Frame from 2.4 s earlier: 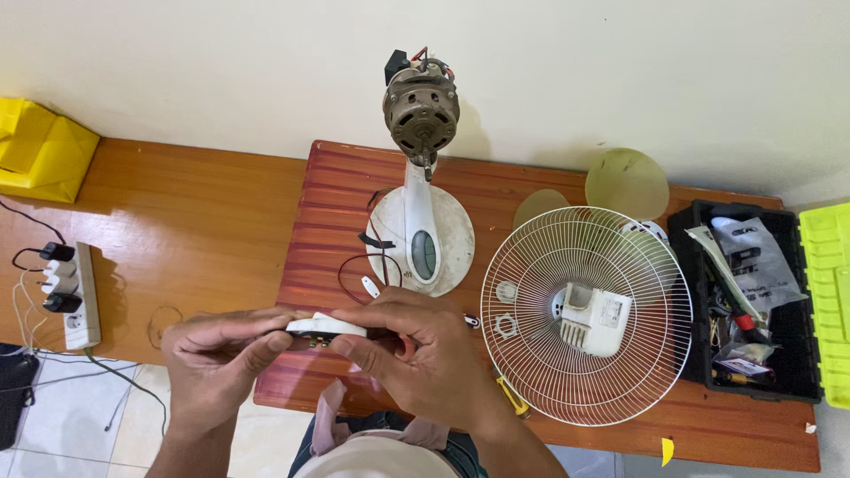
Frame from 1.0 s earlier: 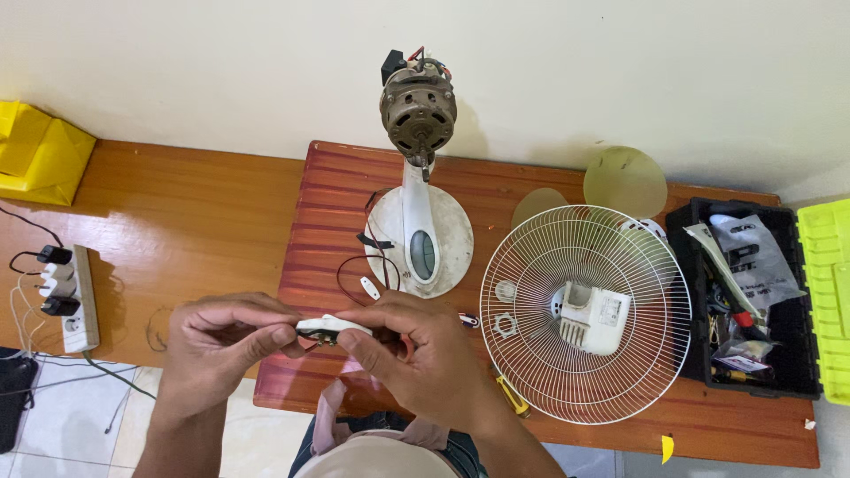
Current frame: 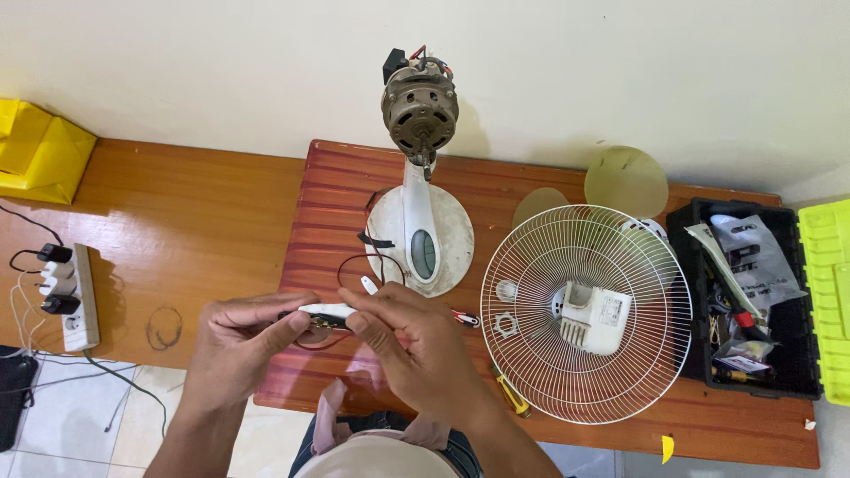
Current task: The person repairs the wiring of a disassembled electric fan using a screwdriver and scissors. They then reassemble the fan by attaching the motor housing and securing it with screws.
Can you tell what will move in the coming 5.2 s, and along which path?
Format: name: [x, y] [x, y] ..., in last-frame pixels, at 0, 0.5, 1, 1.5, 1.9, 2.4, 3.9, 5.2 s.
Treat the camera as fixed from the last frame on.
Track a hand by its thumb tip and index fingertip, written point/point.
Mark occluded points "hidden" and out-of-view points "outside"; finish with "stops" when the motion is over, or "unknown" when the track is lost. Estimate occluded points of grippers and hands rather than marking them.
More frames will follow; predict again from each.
white inline switch body with red-black cord: [327, 315] [332, 320] [323, 315] [314, 314] [312, 312] [331, 306] [289, 319] [335, 302]
white oval switch cover: [369, 284] [369, 284] [369, 284] [369, 284] [369, 284] [369, 284] [375, 285] [334, 314]
left hand: [301, 317]/[310, 300] [300, 327]/[306, 308] [293, 317]/[302, 303] [278, 314]/[287, 302] [280, 318]/[285, 302] [303, 306]/[314, 300] [253, 317]/[267, 314] [297, 312]/[326, 313]
right hand: [350, 323]/[343, 292] [342, 336]/[339, 306] [357, 321]/[342, 292] [356, 334]/[352, 325] [346, 326]/[343, 308] [359, 327]/[353, 305] [374, 298]/[382, 288] [354, 328]/[351, 294]

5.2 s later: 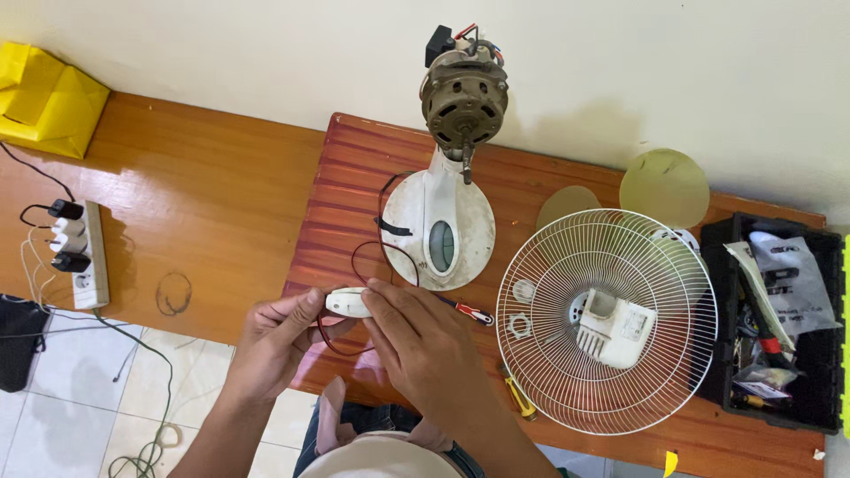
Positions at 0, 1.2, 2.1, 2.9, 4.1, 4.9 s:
white inline switch body with red-black cord: [349, 292] [339, 285] [338, 288] [321, 309] [297, 335] [293, 305]
white oval switch cover: [348, 305] [336, 299] [333, 306] [323, 331] [294, 360] [290, 329]
left hand: [308, 297]/[338, 300] [301, 290]/[326, 282] [296, 299]/[320, 305] [307, 332]/[306, 300] [266, 349]/[275, 318] [266, 333]/[267, 287]
right hand: [368, 324]/[368, 289] [354, 322]/[355, 287] [352, 327]/[354, 294] [346, 345]/[345, 303] [342, 362]/[343, 337] [346, 328]/[333, 301]

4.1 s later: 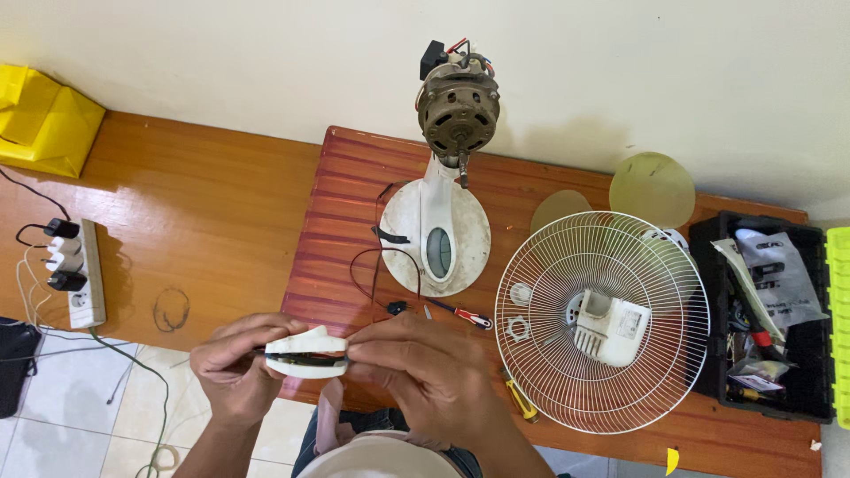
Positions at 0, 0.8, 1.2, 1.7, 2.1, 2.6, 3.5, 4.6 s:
white inline switch body with red-black cord: [307, 345] [306, 315] [303, 332] [300, 338] [295, 341] [311, 330] [273, 354] [310, 330]
white oval switch cover: [307, 369] [305, 337] [305, 352] [283, 362] [280, 368] [304, 356] [287, 370] [315, 350]
left hand: [275, 362]/[282, 331] [279, 344]/[277, 299] [274, 362]/[277, 315] [288, 375]/[274, 324] [280, 386]/[263, 335] [287, 363]/[275, 325] [287, 398]/[251, 339] [301, 368]/[279, 321]
right hand: [355, 369]/[356, 344] [359, 335]/[346, 309] [336, 374]/[329, 321] [343, 363]/[306, 353] [347, 359]/[301, 359] [329, 374]/[304, 360] [325, 357]/[295, 331] [339, 344]/[318, 299]

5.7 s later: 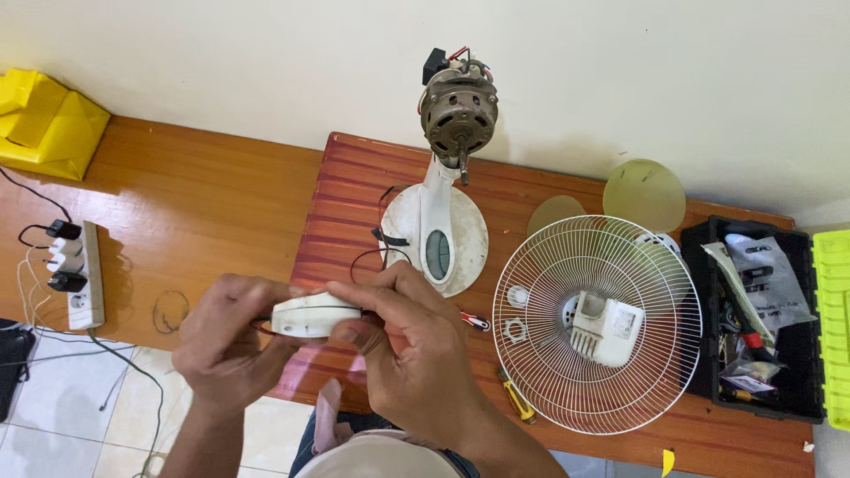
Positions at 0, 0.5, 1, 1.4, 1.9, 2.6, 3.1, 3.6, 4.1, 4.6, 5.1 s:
white inline switch body with red-black cord: [315, 303] [323, 308] [307, 338] [305, 338] [297, 342] [296, 358] [297, 363] [300, 377] [286, 398] stops
white oval switch cover: [315, 321] [319, 321] [305, 321] [304, 321] [296, 323] [296, 338] [298, 346] [298, 357] [288, 380] stops
left hand: [317, 323]/[289, 288] [306, 318]/[304, 296] [312, 327]/[285, 290] [311, 329]/[284, 293] [307, 334]/[272, 292] [281, 326]/[272, 317] [282, 327]/[274, 321] [284, 341]/[267, 330] [277, 350]/[273, 338] [297, 364]/[275, 341] [282, 349]/[271, 339]
right hand: [340, 328]/[329, 285] [340, 323]/[324, 292] [315, 359]/[317, 287] [322, 358]/[330, 287] [342, 350]/[345, 325] [342, 376]/[334, 343] [331, 383]/[332, 359] [335, 397]/[343, 341] [324, 394]/[322, 363] [324, 391]/[324, 364] [319, 403]/[322, 354]

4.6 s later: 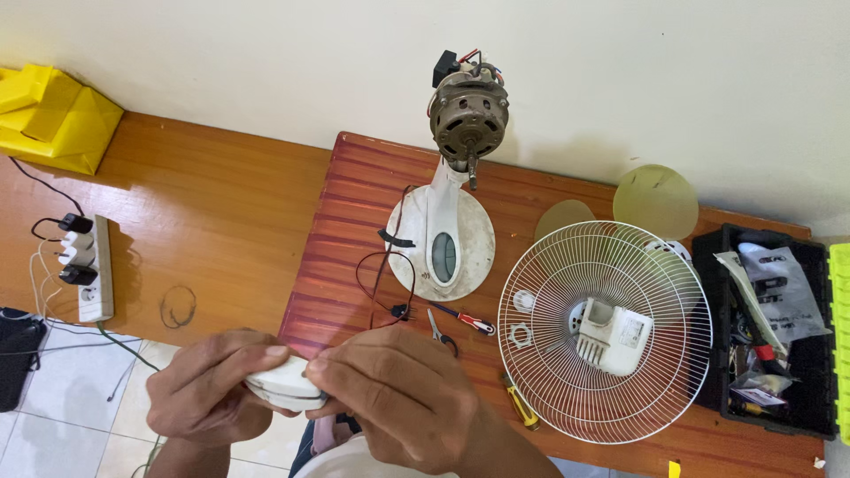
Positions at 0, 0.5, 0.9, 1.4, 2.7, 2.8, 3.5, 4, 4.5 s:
white inline switch body with red-black cord: [284, 397] [286, 394] [280, 381] [282, 350] [260, 414] [259, 418] [251, 421] [272, 377] [288, 317]
white oval switch cover: [287, 378] [287, 374] [281, 364] [286, 372] [256, 397] [257, 400] [252, 408] [271, 361] [286, 329]
left hand: [296, 362]/[274, 338] [281, 347]/[270, 336] [266, 341]/[255, 331] [264, 385]/[226, 389] [244, 436]/[235, 414] [227, 413]/[230, 416] [222, 432]/[228, 426] [215, 368]/[232, 358] [287, 339]/[293, 295]
right hand: [321, 389]/[321, 361] [315, 400]/[319, 351] [329, 376]/[324, 342] [309, 389]/[307, 338] [313, 382]/[293, 381] [308, 387]/[294, 383] [295, 385]/[274, 381] [293, 373]/[300, 342] [303, 342]/[311, 310]

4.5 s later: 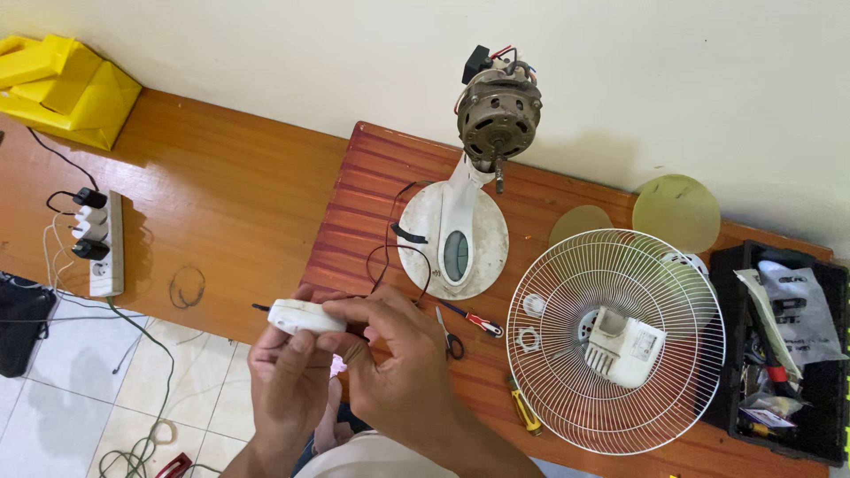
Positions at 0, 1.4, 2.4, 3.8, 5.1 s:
white inline switch body with red-black cord: [305, 309] [378, 308] [390, 268] [386, 269] [341, 250]
white oval switch cover: [303, 321] [382, 303] [393, 263] [389, 265] [342, 245]
red-handled screwdriver: [470, 317] [470, 317] [470, 317] [470, 317] [416, 294]
left hand: [302, 331]/[309, 286] [380, 311]/[386, 289] [399, 289]/[395, 245] [397, 285]/[391, 251] [350, 260]/[341, 224]
right hand: [321, 337]/[331, 305] [457, 304]/[461, 296] [405, 281]/[405, 265] [401, 283]/[406, 264] [416, 329]/[413, 291]

